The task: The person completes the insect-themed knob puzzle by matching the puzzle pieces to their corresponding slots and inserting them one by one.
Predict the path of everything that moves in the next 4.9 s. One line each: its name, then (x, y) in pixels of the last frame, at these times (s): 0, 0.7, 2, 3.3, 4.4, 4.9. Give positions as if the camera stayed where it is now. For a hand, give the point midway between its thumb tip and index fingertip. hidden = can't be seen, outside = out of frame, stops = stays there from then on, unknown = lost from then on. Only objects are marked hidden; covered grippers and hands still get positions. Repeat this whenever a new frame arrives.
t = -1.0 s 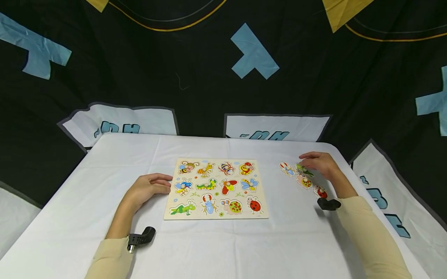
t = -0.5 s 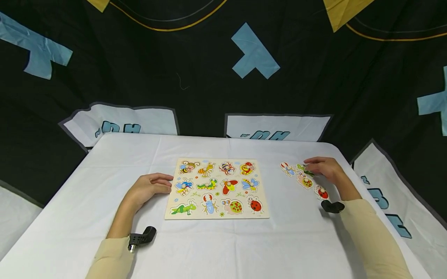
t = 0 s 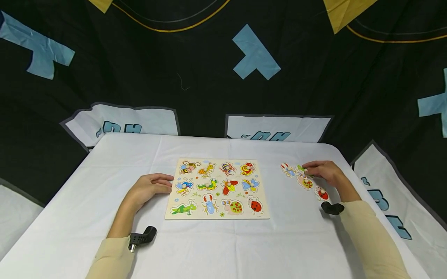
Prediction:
green grasshopper puzzle piece: (302, 170) (302, 170) (297, 169) (268, 179) (233, 187) (222, 192)
right hand: (297, 168) (297, 170) (293, 166) (262, 175) (230, 183) (218, 188)

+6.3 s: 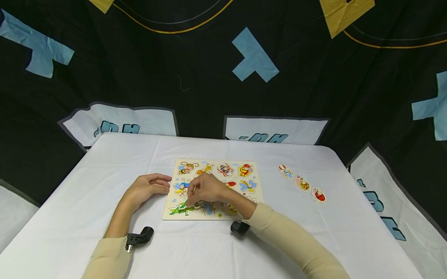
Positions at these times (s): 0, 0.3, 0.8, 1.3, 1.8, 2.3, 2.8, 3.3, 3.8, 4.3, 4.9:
right hand: (184, 202) (179, 205) (177, 207) (175, 208) (175, 209) (178, 207) (192, 197) (212, 188) (233, 179) (252, 170) (269, 164)

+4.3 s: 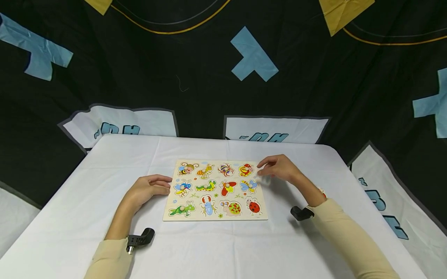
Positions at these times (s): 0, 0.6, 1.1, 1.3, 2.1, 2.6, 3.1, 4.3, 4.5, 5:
blue stag beetle puzzle piece with red pincers: (286, 171) (286, 171) (286, 171) (286, 171) (285, 171) (286, 171) (286, 171) (276, 170) (272, 172) (261, 177)
right hand: (252, 170) (270, 164) (279, 164) (279, 166) (280, 169) (280, 169) (280, 169) (270, 168) (265, 170) (255, 175)

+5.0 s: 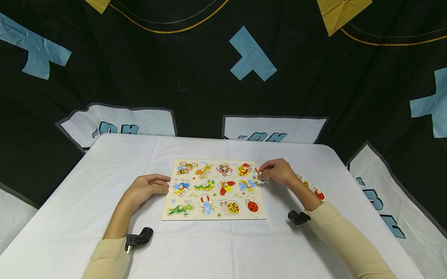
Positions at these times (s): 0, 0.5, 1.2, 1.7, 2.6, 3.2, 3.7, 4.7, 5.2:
blue stag beetle puzzle piece with red pincers: (259, 176) (250, 178) (236, 182) (224, 189) (208, 203) stops
right hand: (253, 174) (243, 177) (229, 181) (217, 188) (203, 201) (201, 204) stops

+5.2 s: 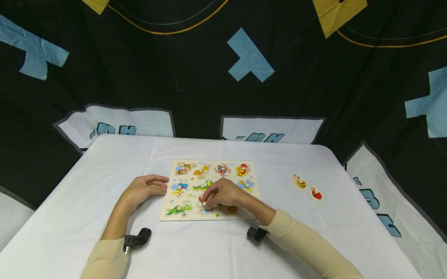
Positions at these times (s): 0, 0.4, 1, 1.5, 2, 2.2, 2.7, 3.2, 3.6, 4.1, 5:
right hand: (199, 205) (204, 198) (223, 183) (243, 174) (258, 166) (265, 165) (281, 166) (290, 172) (292, 175) (292, 180) (293, 181)

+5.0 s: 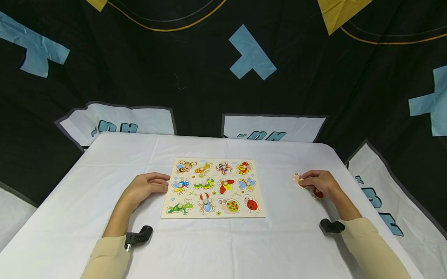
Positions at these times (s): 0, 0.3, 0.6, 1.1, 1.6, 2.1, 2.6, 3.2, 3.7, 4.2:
pink snail puzzle piece with yellow spotted shell: (301, 181) (300, 181) (300, 181) (299, 181) (287, 178) (273, 180) (259, 184) (244, 194) (235, 201) (229, 205)
right hand: (294, 180) (294, 180) (294, 180) (293, 179) (282, 175) (268, 178) (255, 183) (240, 192) (232, 199) (226, 204)

